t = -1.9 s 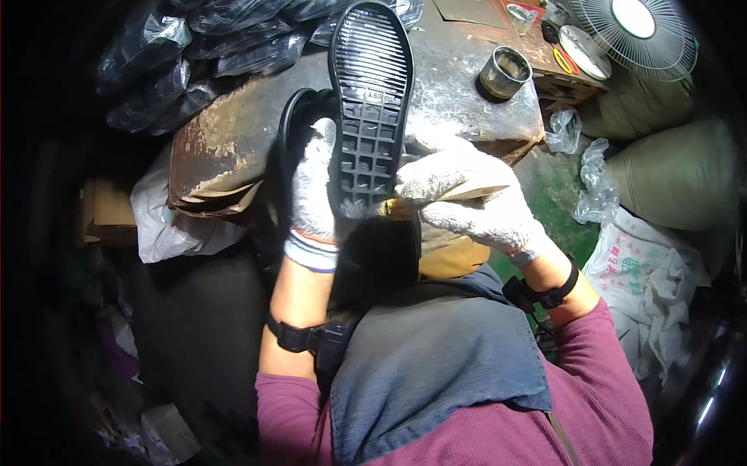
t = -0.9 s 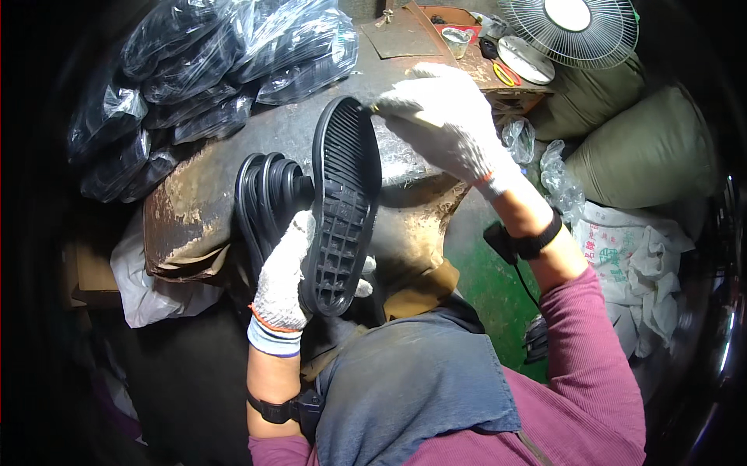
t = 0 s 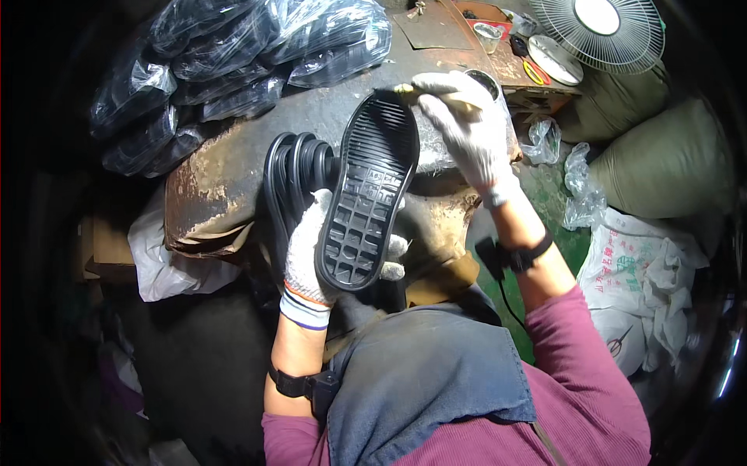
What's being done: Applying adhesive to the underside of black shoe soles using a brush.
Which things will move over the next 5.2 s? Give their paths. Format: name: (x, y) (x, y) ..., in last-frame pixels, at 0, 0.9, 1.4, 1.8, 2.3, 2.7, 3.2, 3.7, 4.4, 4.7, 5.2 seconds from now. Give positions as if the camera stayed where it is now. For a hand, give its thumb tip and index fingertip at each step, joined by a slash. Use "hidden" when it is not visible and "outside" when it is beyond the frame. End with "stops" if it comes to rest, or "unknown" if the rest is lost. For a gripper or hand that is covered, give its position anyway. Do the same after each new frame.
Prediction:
wooden-handled glue brush: (423, 94) (371, 243) (372, 205) (403, 95) (406, 82) (381, 123) (443, 138) (488, 75) (482, 48) (417, 71) (365, 193)
black rubber shoe sole: (370, 189) (320, 142) (337, 166) (345, 191) (212, 389) hidden hidden hidden hidden hidden hidden
black rubber shoe sole: (274, 196) (274, 196) (274, 196) (274, 196) (274, 196) (276, 202) (279, 210) (280, 204) (305, 157) (358, 171) (340, 180)
left hand: (316, 195)/(373, 189) (272, 177)/(321, 147) (309, 196)/(317, 165) (324, 230)/(325, 193) (208, 410)/(219, 379) (196, 329)/(193, 309) (278, 215)/(285, 201) (321, 262)/(277, 225) (266, 186)/(317, 152) (305, 188)/(365, 169) (299, 193)/(345, 177)
right hand: (414, 112)/(410, 100) (385, 258)/(366, 241) (361, 219)/(359, 200) (402, 105)/(404, 86) (425, 83)/(412, 64) (469, 205)/(461, 181) (469, 139)/(457, 132) (482, 81)/(487, 74) (478, 80)/(477, 53) (433, 73)/(423, 63) (366, 204)/(360, 188)

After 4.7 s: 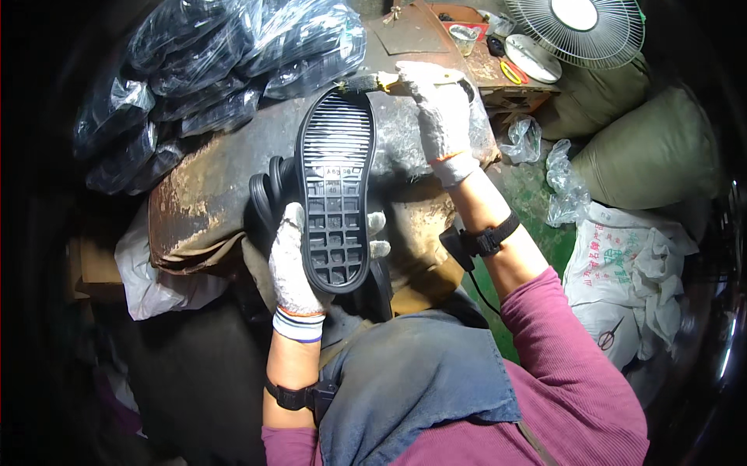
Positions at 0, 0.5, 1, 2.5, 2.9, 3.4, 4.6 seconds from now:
wooden-handled glue brush: (394, 79) (345, 210) (383, 190) (356, 111) (322, 249) (337, 248) (365, 120)
black rubber shoe sole: (336, 189) (319, 198) (319, 194) (318, 208) (297, 193) (274, 204) hidden
left hand: (285, 206)/(344, 183) (279, 211)/(324, 192) (265, 212)/(288, 187) (278, 209)/(337, 186) (278, 221)/(310, 187) (231, 225)/(280, 188) (188, 385)/(185, 366)
right hand: (411, 80)/(401, 70) (347, 221)/(340, 205) (381, 195)/(374, 175) (355, 128)/(344, 111) (329, 262)/(310, 248) (337, 255)/(332, 240) (454, 112)/(446, 96)

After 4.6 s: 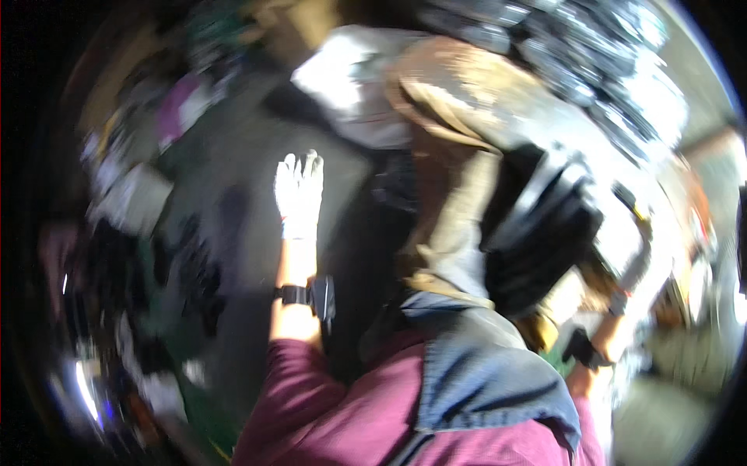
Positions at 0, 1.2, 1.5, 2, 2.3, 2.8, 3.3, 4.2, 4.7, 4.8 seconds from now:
wooden-handled glue brush: (636, 207) (665, 248) (667, 255) (669, 257) (687, 261) (649, 185) (612, 207) (652, 212) (641, 188) (649, 195)
black rubber shoe sole: hidden (541, 177) (513, 152) (503, 139) (510, 109) (575, 195) (574, 200) (580, 203) (566, 210) (565, 207)
left hand: (291, 160)/(305, 148) (523, 184)/(550, 148) (486, 156)/(508, 146) (499, 182)/(491, 138) (503, 140)/(507, 122) (549, 165)/(579, 205) (553, 170)/(579, 208) (563, 176)/(573, 189) (548, 170)/(568, 215) (550, 167)/(572, 215)
right hand: (673, 272)/(677, 259) (660, 248)/(664, 247) (670, 263)/(670, 258) (675, 271)/(676, 262) (677, 273)/(686, 267) (654, 198)/(652, 187) (613, 212)/(617, 198) (639, 212)/(645, 210) (639, 193)/(641, 178) (639, 191)/(646, 187)

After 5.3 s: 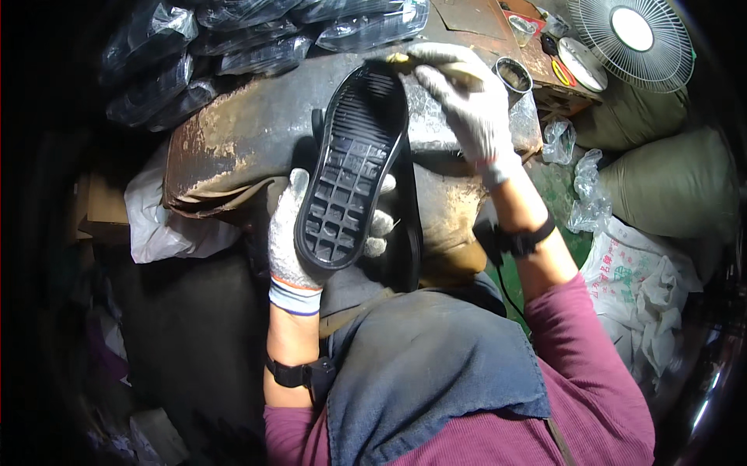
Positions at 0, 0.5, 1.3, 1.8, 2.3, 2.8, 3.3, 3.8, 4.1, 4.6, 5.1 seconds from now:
wooden-handled glue brush: (420, 63) (363, 174) (357, 172) (392, 100) (408, 99) (514, 80) (517, 84) (440, 73) (412, 100) (381, 232) (419, 151)
black rubber shoe sole: (354, 167) (338, 152) (321, 144) (256, 301) hidden hidden hidden hidden hidden hidden hidden
black rubber shoe sole: (317, 128) (317, 128) (317, 128) (317, 128) (317, 128) (317, 128) (301, 160) (346, 169) (363, 192) (353, 171) (354, 176)
left hand: (297, 170)/(370, 165) (314, 183)/(357, 154) (307, 188)/(304, 166) (241, 333)/(272, 313) (223, 251)/(215, 231) (337, 222)/(322, 185) (312, 218)/(276, 171) (298, 163)/(373, 153) (313, 177)/(384, 182) (314, 165)/(355, 155) (307, 164)/(362, 177)
right hand: (418, 76)/(415, 60) (360, 193)/(346, 170) (342, 187)/(339, 170) (405, 96)/(396, 81) (442, 126)/(432, 108) (523, 83)/(522, 75) (517, 87)/(516, 84) (446, 86)/(443, 75) (417, 108)/(411, 94) (381, 244)/(373, 219) (416, 153)/(412, 139)

